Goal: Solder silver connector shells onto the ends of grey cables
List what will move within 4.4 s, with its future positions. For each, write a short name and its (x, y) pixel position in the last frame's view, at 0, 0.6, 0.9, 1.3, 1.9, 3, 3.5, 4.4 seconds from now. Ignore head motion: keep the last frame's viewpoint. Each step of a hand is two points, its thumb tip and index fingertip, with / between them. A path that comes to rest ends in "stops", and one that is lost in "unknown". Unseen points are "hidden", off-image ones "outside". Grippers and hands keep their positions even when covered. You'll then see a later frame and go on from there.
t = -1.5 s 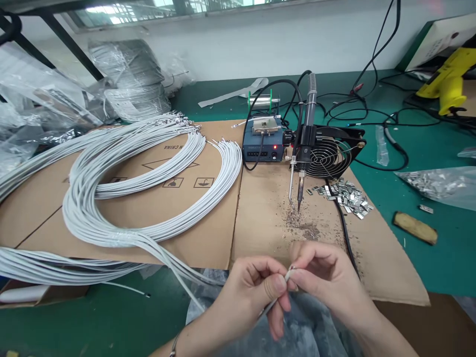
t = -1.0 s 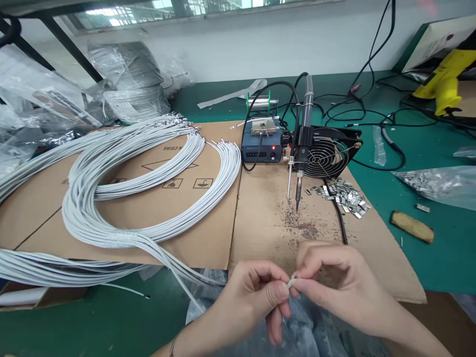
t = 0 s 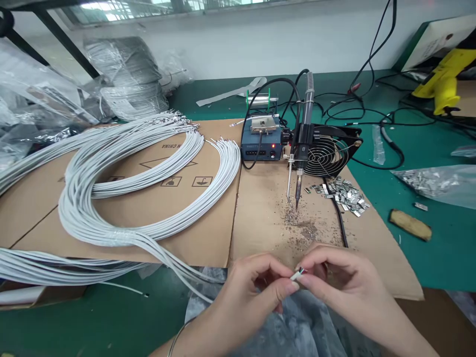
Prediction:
grey cable: (295, 278) (267, 252) (266, 245) (248, 256) (252, 246) (252, 244) (253, 242) (254, 240)
silver connector shell: hidden hidden (331, 197) (322, 196) (296, 210) stops
left hand: (298, 281)/(295, 288) (277, 254)/(269, 259) (274, 247)/(265, 254) (281, 225)/(279, 226) (290, 214)/(291, 219) (294, 213)/(294, 220) stops
right hand: (296, 272)/(297, 278) (356, 222)/(354, 221) (338, 196)/(334, 200) (324, 197)/(328, 203) (295, 209)/(296, 212) (296, 208)/(297, 210) (294, 208)/(296, 210) (299, 208)/(299, 213)

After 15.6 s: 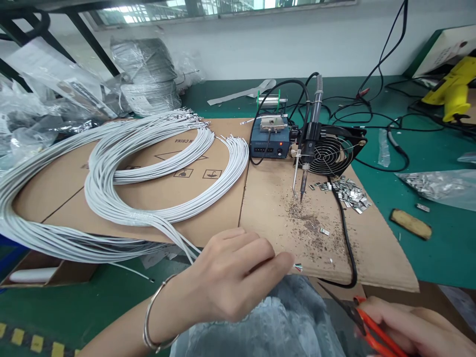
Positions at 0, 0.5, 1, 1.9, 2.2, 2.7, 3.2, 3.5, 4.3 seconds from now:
grey cable: (293, 266) (295, 263) (305, 261) (299, 247) (291, 240) (264, 237) (267, 231) stops
silver connector shell: (325, 232) (325, 232) (325, 232) (325, 232) (325, 232) (324, 229) (298, 205) stops
left hand: (279, 267)/(287, 264) (288, 270)/(296, 265) (318, 267)/(302, 264) (310, 249)/(291, 253) (300, 240)/(291, 242) (289, 219)/(284, 222) (295, 206)/(294, 210) (294, 208)/(298, 210) (297, 207)/(300, 213)

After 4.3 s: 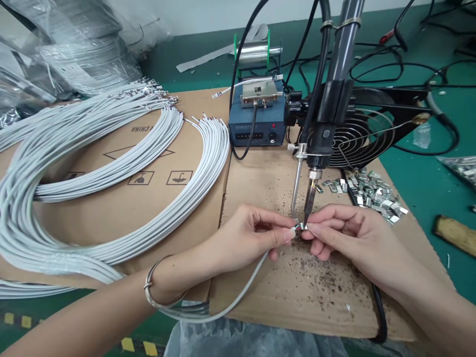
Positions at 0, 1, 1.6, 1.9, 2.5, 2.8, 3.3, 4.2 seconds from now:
right hand: (304, 225)/(305, 226) (307, 226)/(308, 230) (307, 225)/(307, 228) (308, 227)/(308, 229) (305, 225)/(307, 228) (306, 228)/(307, 228) (305, 232)/(306, 234) (307, 234)/(307, 230)

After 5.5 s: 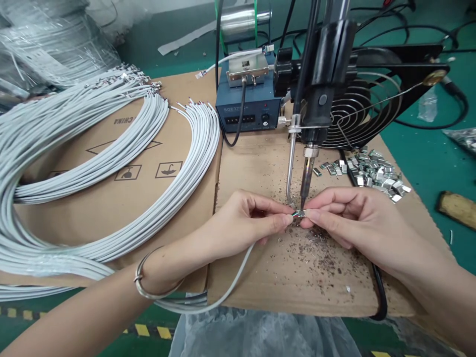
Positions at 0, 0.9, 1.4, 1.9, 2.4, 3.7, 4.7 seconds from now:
grey cable: (242, 267) (246, 276) (251, 297) (251, 300) (251, 308) (248, 297) (255, 300)
silver connector shell: (301, 213) (303, 226) (312, 250) (309, 254) (307, 243) (306, 236) (305, 240)
left hand: (296, 222)/(296, 233) (301, 236)/(295, 237) (312, 262)/(301, 261) (312, 267)/(304, 267) (319, 265)/(300, 257) (310, 243)/(296, 250) (307, 247)/(298, 251)
right hand: (302, 215)/(304, 217) (303, 231)/(307, 235) (324, 254)/(319, 263) (325, 256)/(316, 265) (319, 246)/(315, 260) (318, 242)/(311, 237) (321, 251)/(313, 255)

